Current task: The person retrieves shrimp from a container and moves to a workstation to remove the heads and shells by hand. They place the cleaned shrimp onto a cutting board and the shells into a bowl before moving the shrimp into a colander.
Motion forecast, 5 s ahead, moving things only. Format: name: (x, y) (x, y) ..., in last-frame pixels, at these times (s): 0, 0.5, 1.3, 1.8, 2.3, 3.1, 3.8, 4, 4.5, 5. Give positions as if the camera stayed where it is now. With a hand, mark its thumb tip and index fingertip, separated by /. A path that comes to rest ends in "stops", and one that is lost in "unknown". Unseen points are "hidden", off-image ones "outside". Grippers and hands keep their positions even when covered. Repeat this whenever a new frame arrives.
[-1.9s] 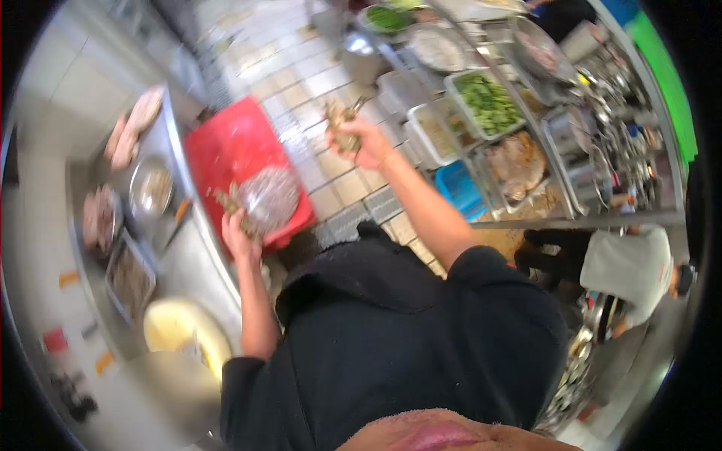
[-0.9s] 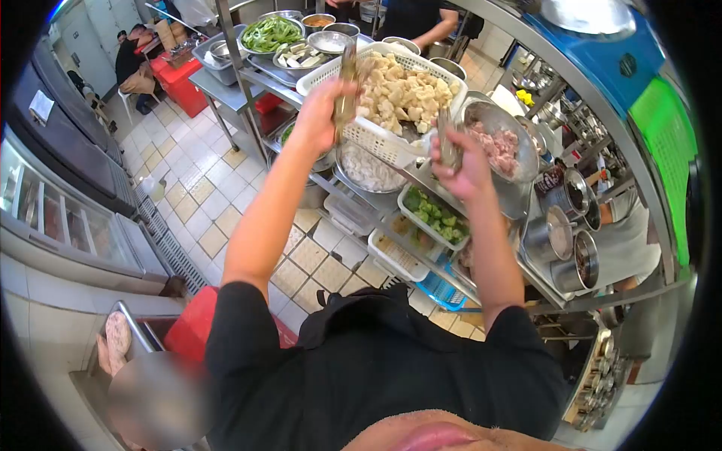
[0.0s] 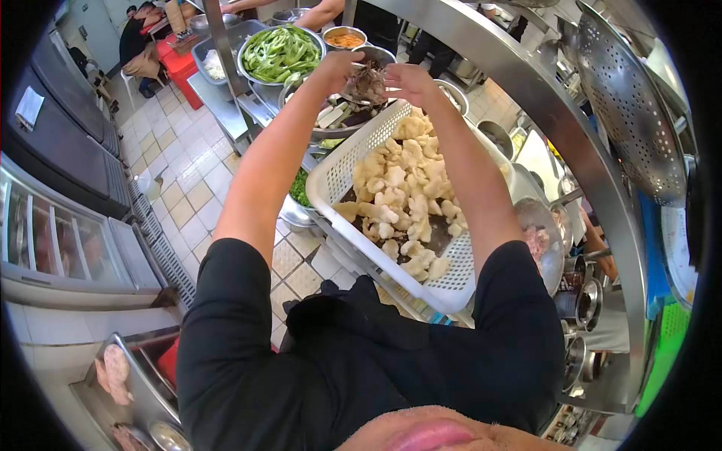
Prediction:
bunch of raw shrimp: (360, 85) (362, 84) (501, 116) (465, 101) hidden hidden hidden hidden hidden hidden
bunch of raw shrimp: (373, 86) (373, 83) (510, 121) (475, 104) hidden hidden hidden hidden hidden hidden
small shallow steel bowl: (361, 86) (357, 84) (502, 114) (464, 98) hidden hidden hidden hidden hidden hidden
left hand: (363, 55)/(363, 59) (335, 87)/(331, 91) (265, 160)/(269, 147) (239, 304)/(238, 297) (281, 409)/(280, 406) outside outside outside outside outside
right hand: (387, 70)/(383, 70) (388, 83)/(390, 87) (514, 124)/(512, 124) (481, 106)/(478, 104) (419, 70)/(420, 61) (160, 436)/(156, 431) outside outside unknown

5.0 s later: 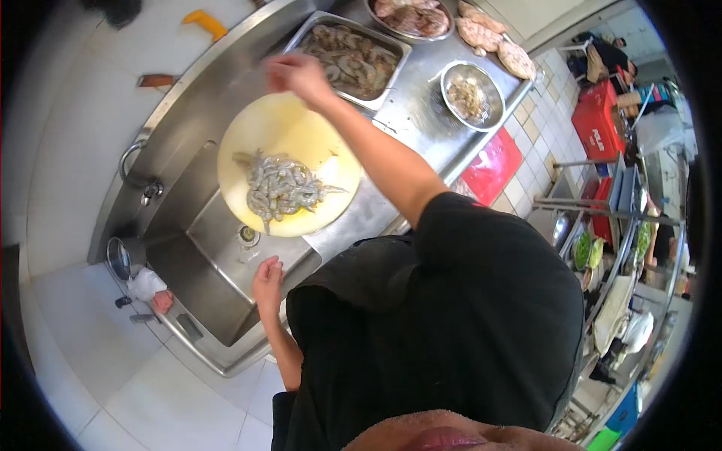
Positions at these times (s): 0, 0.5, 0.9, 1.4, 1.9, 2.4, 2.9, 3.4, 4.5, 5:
round steel colander with shells: (472, 96) (472, 96) (468, 106) (459, 119) (451, 130) (449, 130) (449, 130) (437, 135) (420, 157) (420, 157)
rectangular steel pan of shrimp: (347, 60) (347, 60) (350, 65) (370, 80) stops
single raw shrimp: hidden hidden hidden hidden (408, 101) (444, 116) (436, 143) (424, 150) (408, 159) (415, 150)
left hand: (280, 263)/(278, 257) (394, 123)/(387, 109) (387, 110)/(385, 101) (396, 123)/(390, 118) (411, 101)/(407, 97) (445, 120)/(443, 113) (435, 148)/(429, 147) (422, 161)/(418, 158) (361, 140)/(343, 133) (415, 154)/(409, 138)
right hand: (273, 64)/(269, 66) (446, 116)/(451, 106) (463, 140)/(462, 133) (457, 155)/(454, 148) (455, 166)/(453, 158) (451, 125)/(448, 117) (451, 153)/(452, 151) (430, 166)/(431, 168) (412, 166)/(407, 161) (418, 158)/(412, 149)

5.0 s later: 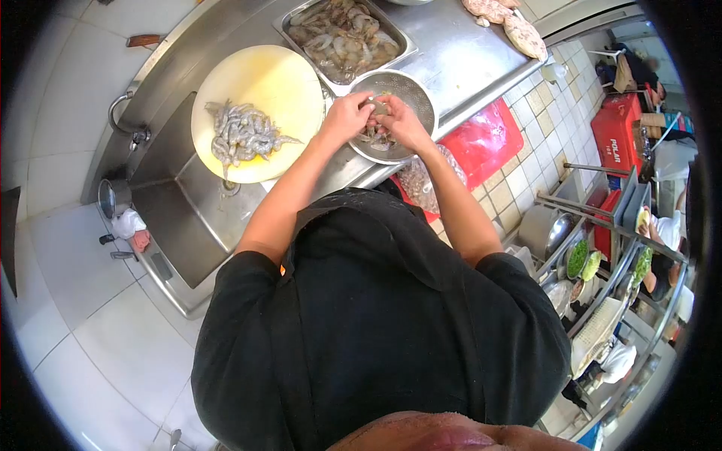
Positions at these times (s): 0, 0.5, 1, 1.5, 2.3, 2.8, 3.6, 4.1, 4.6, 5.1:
single raw shrimp: (375, 106) (375, 110) (369, 110) (364, 105) (367, 103) (366, 112) (364, 112) (272, 103) (235, 79) (233, 84)
left hand: (372, 109)/(369, 93) (371, 115)/(373, 113) (358, 102)/(360, 97) (363, 104)/(365, 102) (370, 110)/(366, 100) (363, 118)/(362, 106) (359, 127)/(360, 110) (275, 108)/(277, 98) (236, 80)/(237, 69) (351, 58)/(352, 51)
right hand: (376, 114)/(373, 105) (380, 115)/(380, 109) (382, 118)/(381, 119) (370, 107)/(367, 101) (372, 101)/(371, 98) (372, 109)/(369, 111) (378, 108)/(381, 106) (380, 98)/(379, 97) (290, 107)/(281, 99) (395, 116)/(393, 115)

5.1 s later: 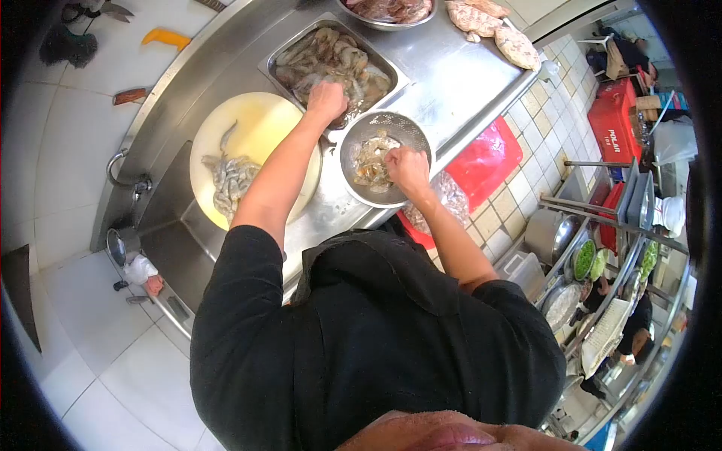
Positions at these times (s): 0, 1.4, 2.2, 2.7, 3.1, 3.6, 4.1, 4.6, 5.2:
single raw shrimp: (331, 83) (362, 152) (365, 155) (360, 149) (363, 154) (373, 153) hidden hidden (273, 174)
single raw shrimp: hidden hidden hidden hidden hidden hidden hidden (317, 74) (351, 107)
left hand: (342, 98)/(342, 90) (357, 160)/(361, 153) (355, 158)/(358, 149) (349, 153)/(355, 145) (352, 161)/(353, 157) (361, 159)/(363, 154) (316, 100)/(314, 89) (327, 87)/(321, 83) (344, 111)/(343, 105)
right hand: (391, 160)/(389, 158) (375, 159)/(372, 150) (371, 157)/(366, 155) (382, 155)/(380, 142) (373, 158)/(370, 149) (387, 157)/(384, 148) (350, 155)/(345, 148) (373, 163)/(369, 158) (356, 114)/(357, 102)

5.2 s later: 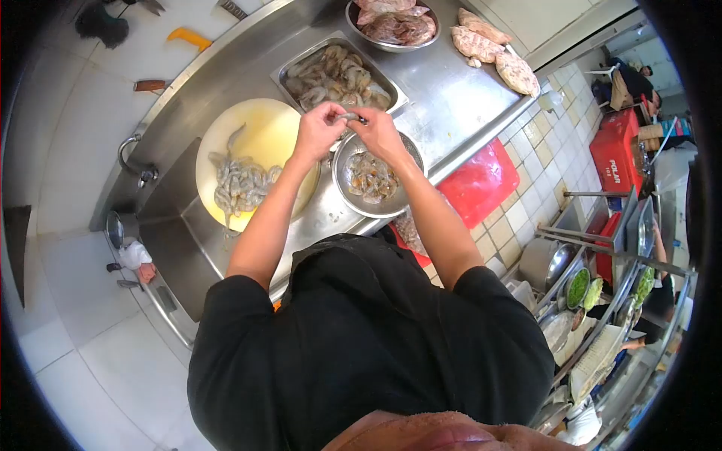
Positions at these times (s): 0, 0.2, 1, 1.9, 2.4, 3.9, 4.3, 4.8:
single raw shrimp: (350, 117) (355, 146) (357, 163) (367, 163) (369, 165) hidden (288, 165) (288, 165)
single raw shrimp: hidden hidden hidden hidden hidden (350, 113) (356, 152) (363, 159)
left hand: (343, 120)/(343, 115) (347, 148)/(349, 146) (353, 166)/(359, 165) (364, 166)/(365, 153) (358, 177)/(362, 166) (351, 118)/(353, 111) (348, 156)/(349, 152) (351, 164)/(355, 164)
right hand: (353, 124)/(355, 114) (361, 154)/(362, 146) (365, 165)/(363, 161) (370, 161)/(370, 159) (373, 168)/(374, 167) (383, 153)/(384, 146) (360, 163)/(358, 156) (372, 169)/(373, 159)

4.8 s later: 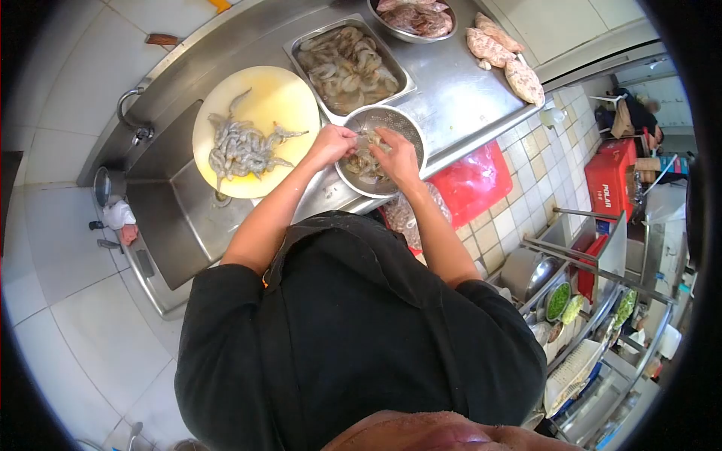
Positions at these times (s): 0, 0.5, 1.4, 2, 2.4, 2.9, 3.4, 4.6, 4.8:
single raw shrimp: (364, 138) (365, 147) (364, 141) (373, 134) (332, 126) (285, 120) stops
single raw shrimp: hidden hidden hidden hidden hidden (360, 87) (372, 117) (373, 137) (377, 134)
left hand: (353, 140)/(356, 140) (357, 145)/(361, 143) (350, 143)/(352, 140) (368, 142)/(368, 128) (333, 105)/(330, 96) (353, 98)/(354, 85) (366, 119)/(367, 108) (369, 134)/(369, 139) (370, 132)/(375, 133)
right hand: (375, 146)/(377, 136) (370, 148)/(369, 147) (378, 143)/(376, 137) (378, 133)/(376, 127) (377, 152)/(375, 148) (386, 147)/(384, 143) (372, 125)/(367, 126) (381, 138)/(380, 134) (388, 136)/(385, 132)

